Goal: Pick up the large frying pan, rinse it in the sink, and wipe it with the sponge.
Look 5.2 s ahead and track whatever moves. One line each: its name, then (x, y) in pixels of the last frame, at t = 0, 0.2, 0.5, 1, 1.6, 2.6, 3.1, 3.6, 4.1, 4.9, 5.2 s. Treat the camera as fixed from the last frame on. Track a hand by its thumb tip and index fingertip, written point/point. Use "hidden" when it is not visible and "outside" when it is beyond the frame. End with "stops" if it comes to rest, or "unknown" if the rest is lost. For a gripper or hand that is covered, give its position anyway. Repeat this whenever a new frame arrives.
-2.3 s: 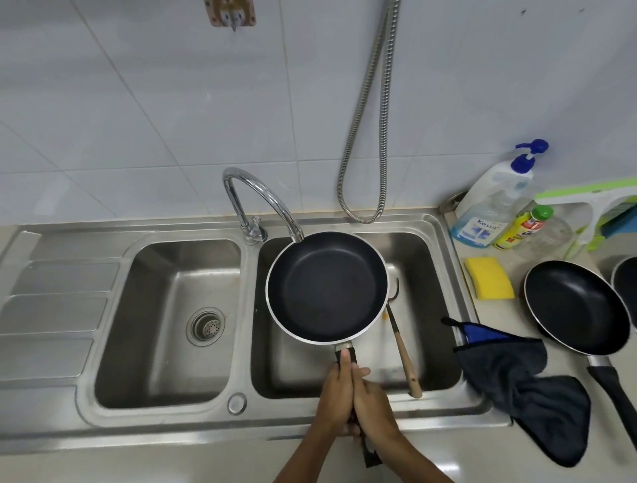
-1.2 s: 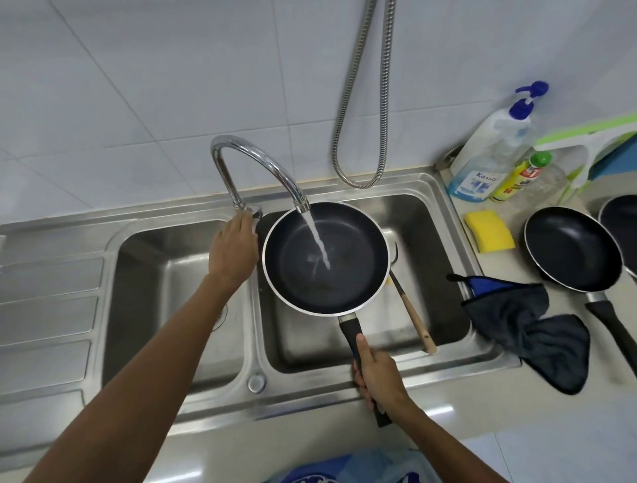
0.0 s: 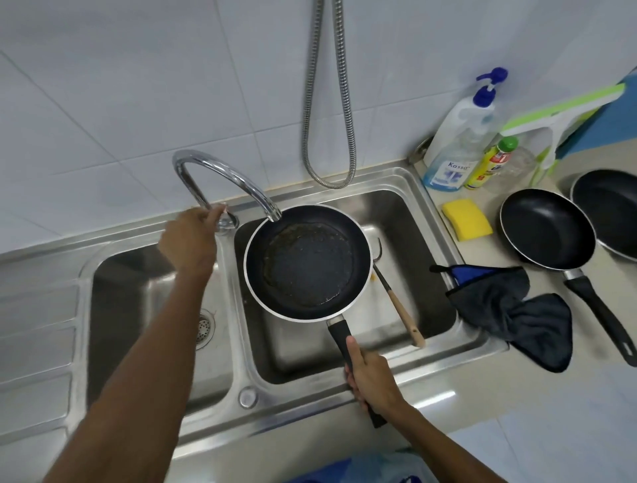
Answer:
large black frying pan with maroon underside: (309, 264) (311, 266) (302, 269) (307, 269) (326, 258) (311, 267) (322, 263) (331, 249) (333, 249) (341, 246) (325, 262)
yellow sponge: (466, 219) (466, 219) (466, 219) (466, 219) (462, 212) (339, 242) (305, 305) (311, 261) (336, 261) (262, 266) (321, 203)
left hand: (227, 205)/(212, 219) (284, 289)/(278, 324) (356, 333)/(363, 363) (364, 326)/(362, 359) (374, 324)/(374, 353) (334, 340)/(336, 364) (347, 336)/(349, 360) (358, 320)/(359, 347) (361, 323)/(360, 350) (367, 325)/(364, 351) (356, 336)/(354, 363)
right hand: (350, 340)/(348, 377) (354, 342)/(348, 381) (353, 347)/(340, 386) (389, 338)/(379, 357) (444, 228)/(462, 211) (344, 257)/(337, 239) (308, 299)/(310, 302) (326, 264)/(312, 251) (352, 270)/(332, 261) (266, 268)/(261, 260) (337, 216)/(328, 198)

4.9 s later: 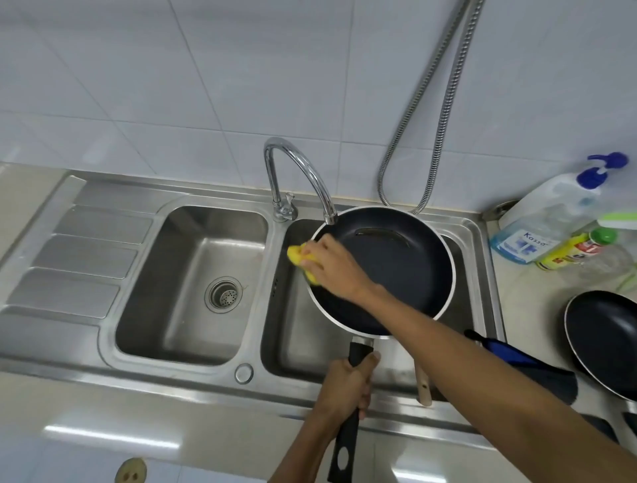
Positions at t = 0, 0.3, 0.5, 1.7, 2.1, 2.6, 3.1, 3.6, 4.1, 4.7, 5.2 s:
large black frying pan with maroon underside: (381, 271) (360, 280) (351, 274) (342, 287) (354, 290) (358, 284) (358, 285) (356, 283) (348, 282) (359, 276) (357, 279)
yellow sponge: (303, 261) (377, 226) (393, 279) (393, 283) (361, 265) (390, 252) (509, 279) (512, 281) (522, 296) stops
left hand: (378, 356)/(366, 380) (363, 362)/(351, 387) (357, 354)/(344, 382) (353, 366)/(346, 395) (362, 371)/(354, 396) (364, 362)/(356, 388) (365, 361)/(352, 385) (363, 360)/(353, 384) (353, 359)/(343, 379) (341, 334)/(365, 387) (337, 363)/(349, 380)
right hand: (305, 265)/(304, 255) (389, 243)/(387, 223) (413, 301)/(411, 286) (390, 265)/(380, 265) (363, 253)/(364, 275) (381, 249)/(381, 250) (499, 286)/(520, 278) (504, 289)/(529, 272) (492, 284)/(508, 268) (354, 346)/(346, 374) (349, 369)/(334, 373)

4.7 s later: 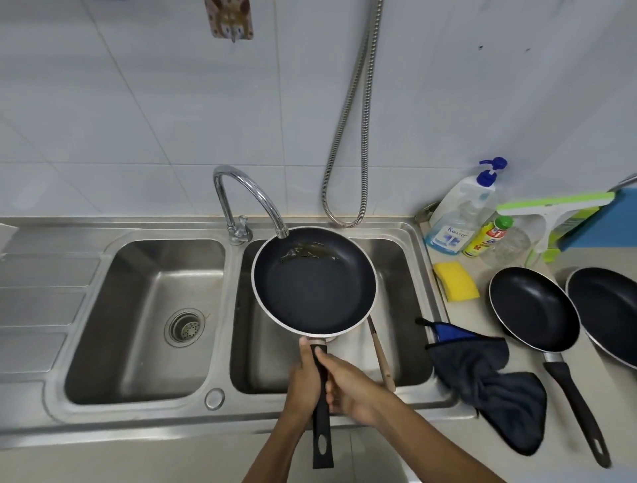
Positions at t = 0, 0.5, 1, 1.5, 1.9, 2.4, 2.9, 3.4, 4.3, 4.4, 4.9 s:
large black frying pan with maroon underside: (315, 282) (314, 285) (311, 284) (305, 277) (316, 280) (316, 291) (310, 290) (323, 286) (338, 295) (336, 298) (329, 292)
chrome faucet lever: (241, 226) (241, 226) (241, 226) (240, 231) (242, 248) stops
left hand: (305, 337)/(333, 383) (303, 363)/(319, 382) (263, 299)/(256, 313) (235, 240)/(242, 229) (225, 285)/(239, 265) (231, 291)/(242, 268) (233, 283)/(242, 274) (240, 280)/(242, 274) (241, 273)/(244, 281) (241, 273)/(245, 281) (242, 274)/(244, 266)
right hand: (318, 347)/(315, 374) (317, 370)/(304, 377) (320, 357)/(314, 370) (319, 353)/(314, 368) (328, 353)/(322, 369) (334, 364)/(331, 383) (327, 363)/(325, 381) (334, 356)/(331, 372) (355, 361)/(362, 365) (355, 364)/(363, 364) (348, 363)/(355, 366)

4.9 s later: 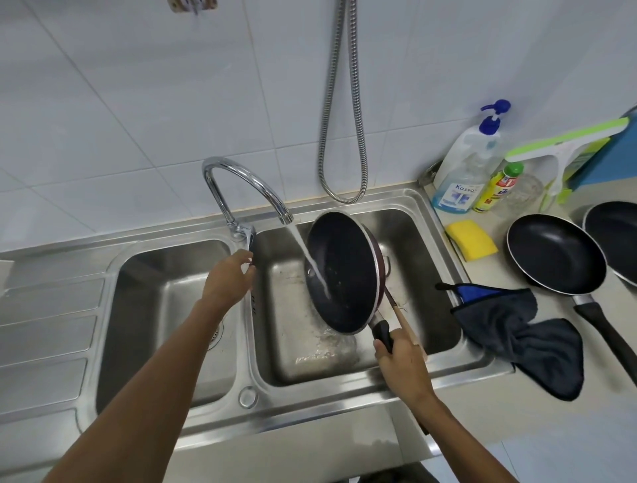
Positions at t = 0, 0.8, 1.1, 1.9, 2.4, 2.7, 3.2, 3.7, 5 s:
large black frying pan with maroon underside: (344, 272) (347, 264) (346, 277) (354, 269) (352, 271) (336, 281) (343, 274) (352, 284) (348, 269)
dark grey and blue cloth: (518, 337) (518, 337) (518, 337) (518, 337) (518, 337) (518, 337) (518, 337) (521, 328) (352, 247)
chrome faucet lever: (247, 243) (247, 240) (246, 239) (240, 217) stops
left hand: (251, 269)/(252, 261) (246, 269)/(246, 258) (255, 267)/(243, 255) (228, 215)/(228, 214) (322, 314)/(316, 329) (371, 336)/(389, 376) (388, 334)/(396, 352) (364, 330)/(391, 356) (383, 359)/(374, 377)
right hand: (377, 340)/(383, 341) (370, 331)/(368, 346) (372, 347)/(378, 356) (399, 347)/(407, 338) (392, 347)/(401, 343) (375, 348)/(370, 366) (390, 338)/(383, 357) (492, 358)/(490, 322) (349, 259)/(341, 238)

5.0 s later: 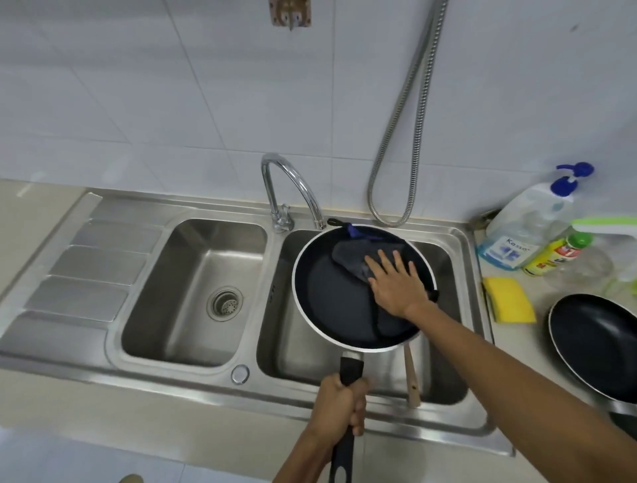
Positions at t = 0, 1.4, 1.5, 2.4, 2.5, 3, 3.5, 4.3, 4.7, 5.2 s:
large black frying pan with maroon underside: (364, 288) (379, 287) (375, 288) (372, 293) (373, 290) (394, 294) (374, 298) (366, 282) (369, 283) (382, 282)
dark grey and blue cloth: (378, 269) (396, 246) (407, 262) (388, 260) (397, 270) (373, 342) (438, 305) (516, 367) (523, 380) (530, 392)
left hand: (371, 385)/(356, 398) (357, 389)/(350, 390) (352, 385)/(345, 385) (371, 398)/(361, 406) (368, 390)/(359, 399) (381, 402)/(377, 410) (369, 390)/(360, 407) (373, 368)/(365, 380) (382, 367)/(372, 381) (423, 346)/(427, 379)
right hand: (372, 279)/(371, 257) (404, 272)/(392, 245) (415, 291)/(403, 265) (396, 281)/(382, 260) (409, 293)/(397, 275) (356, 326)/(352, 323) (428, 301)/(435, 297) (518, 377)/(523, 372) (500, 386)/(516, 373) (438, 380)/(431, 366)

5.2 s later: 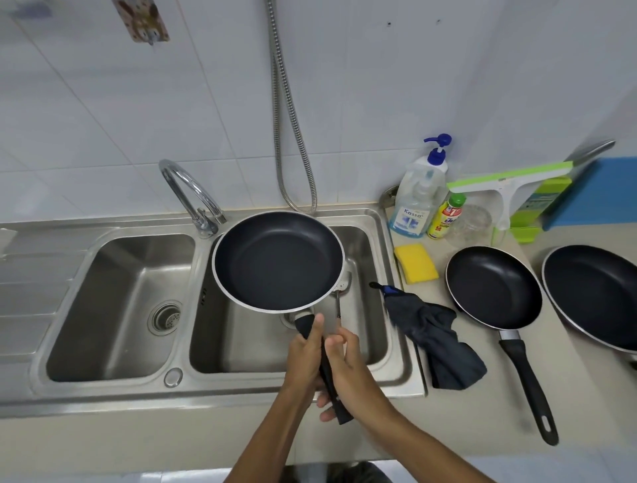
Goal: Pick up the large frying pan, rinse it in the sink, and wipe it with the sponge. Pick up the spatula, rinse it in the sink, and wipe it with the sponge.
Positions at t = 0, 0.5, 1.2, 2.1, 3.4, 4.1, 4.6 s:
large black frying pan with maroon underside: (279, 262) (325, 282) outside outside outside outside outside
left hand: (322, 312)/(335, 343) (362, 352)/(388, 383) outside outside outside outside outside
right hand: (327, 337)/(330, 328) (386, 401)/(376, 371) outside outside outside outside outside

